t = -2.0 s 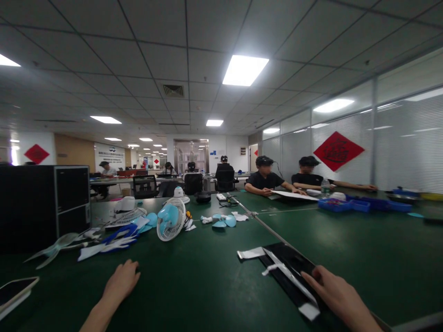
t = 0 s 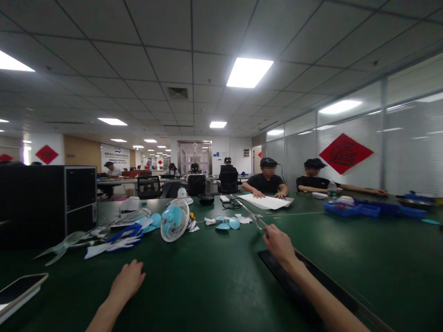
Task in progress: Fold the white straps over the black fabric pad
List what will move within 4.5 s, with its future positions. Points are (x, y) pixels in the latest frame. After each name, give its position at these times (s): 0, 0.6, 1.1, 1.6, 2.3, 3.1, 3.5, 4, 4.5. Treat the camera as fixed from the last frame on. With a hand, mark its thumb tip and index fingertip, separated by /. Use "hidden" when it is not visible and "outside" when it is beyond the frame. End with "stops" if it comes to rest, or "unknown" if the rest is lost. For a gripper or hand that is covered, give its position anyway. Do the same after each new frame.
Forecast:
black pad: (305, 288) (305, 288) (302, 285) (266, 289) (213, 296) (196, 292) stops
white straps joined by a translucent strip: (255, 219) (253, 242) stops
left hand: (143, 275)/(143, 270) (143, 274)/(143, 270) (143, 275)/(143, 269) (143, 273)/(144, 270) (164, 265)/(163, 261) (179, 286)/(176, 265) (177, 285)/(174, 264) stops
right hand: (268, 233)/(264, 233) (287, 247)/(287, 248) (306, 263)/(307, 266) unknown

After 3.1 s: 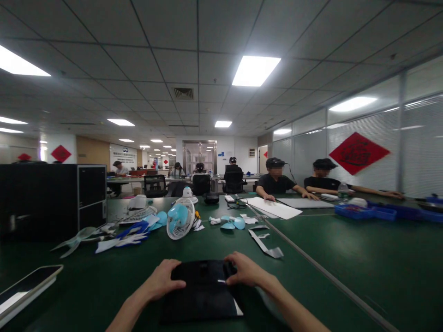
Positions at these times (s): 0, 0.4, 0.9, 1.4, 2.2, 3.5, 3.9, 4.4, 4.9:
white straps joined by a translucent strip: (260, 243) (260, 243) (262, 244) (263, 243) (241, 214) (199, 265) (197, 290) stops
left hand: (185, 284)/(182, 263) (183, 283)/(180, 262) (182, 282)/(179, 262) (180, 283)/(177, 263) (179, 277)/(176, 260) (178, 263)/(175, 273) (176, 294)/(167, 301) (177, 294)/(166, 300) (172, 297)/(176, 292)
right hand: (230, 287)/(225, 262) (248, 249)/(247, 245) (267, 252)/(268, 249) (271, 250)/(269, 251) (255, 227)/(252, 227) (230, 267)/(229, 267) (229, 284)/(228, 285) (228, 285)/(225, 286) (228, 288)/(225, 285)

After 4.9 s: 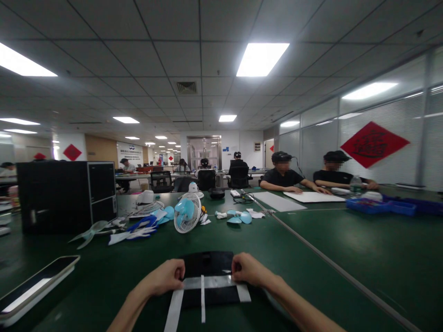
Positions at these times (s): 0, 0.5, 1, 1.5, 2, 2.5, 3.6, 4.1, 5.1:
black pad: (208, 277) (208, 277) (208, 277) (208, 277) (208, 277) (208, 277) (206, 279) (206, 279) (304, 268)
left hand: (182, 287)/(185, 282) (191, 284)/(206, 286) (193, 285)/(205, 287) (193, 285)/(205, 287) (193, 287)/(204, 287) (183, 288)/(189, 288) (160, 265)/(159, 259) stops
right hand: (236, 280)/(233, 277) (225, 277)/(222, 278) (211, 317)/(202, 310) (208, 321)/(199, 304) (207, 320)/(199, 295) (232, 282)/(228, 286) (236, 258)/(233, 258) (208, 264)/(205, 255) (312, 251)/(313, 255)

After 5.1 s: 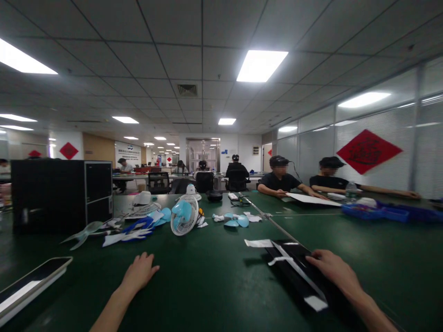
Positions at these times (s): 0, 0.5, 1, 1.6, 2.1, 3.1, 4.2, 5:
black pad: (299, 272) (305, 277) (313, 284) (313, 284) (313, 284) (310, 283) (327, 280) (206, 296)
white straps joined by a translucent strip: (291, 261) (291, 261) (293, 265) (297, 270) (280, 230) (265, 243) stops
left hand: (156, 267)/(154, 259) (156, 268)/(153, 260) (156, 268)/(154, 259) (156, 267)/(154, 259) (157, 267)/(154, 260) (157, 267)/(154, 261) (157, 267)/(155, 259) (172, 263)/(168, 255)

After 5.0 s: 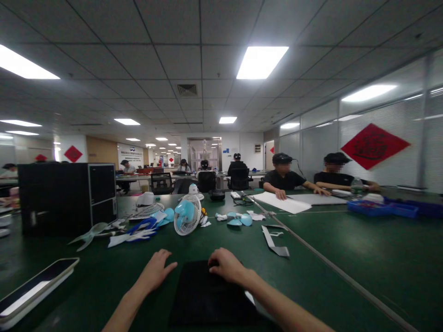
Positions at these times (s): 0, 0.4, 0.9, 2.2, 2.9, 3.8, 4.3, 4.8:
white straps joined by a translucent strip: (270, 242) (270, 242) (270, 242) (266, 216) (206, 247) (208, 294) stops
left hand: (176, 263)/(173, 255) (195, 282)/(193, 261) (190, 286)/(187, 263) (189, 287)/(187, 264) (177, 240)/(183, 246) (185, 299)/(176, 303) (185, 302)/(176, 304) (183, 300)/(198, 293)
right hand: (211, 271)/(209, 266) (238, 285)/(231, 257) (234, 286)/(229, 263) (273, 223)/(269, 221) (233, 254)/(233, 258) (245, 291)/(242, 290) stops

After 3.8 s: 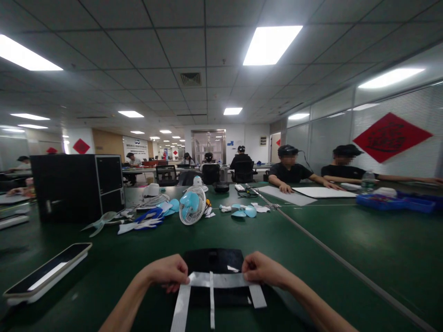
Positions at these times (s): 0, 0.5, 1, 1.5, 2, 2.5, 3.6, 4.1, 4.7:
left hand: (191, 283)/(182, 287) (191, 286)/(182, 288) (189, 284)/(203, 278) (196, 285)/(213, 283) (195, 284)/(212, 285) (194, 284)/(212, 286) (187, 286)/(192, 285) (187, 286)/(191, 286) (171, 255)/(173, 254)
right hand: (249, 279)/(246, 277) (246, 278)/(242, 278) (247, 279)/(243, 278) (233, 281)/(225, 279) (224, 329)/(209, 309) outside/(207, 301) (243, 282)/(245, 290) (246, 279)/(249, 288) (241, 271)/(237, 267)

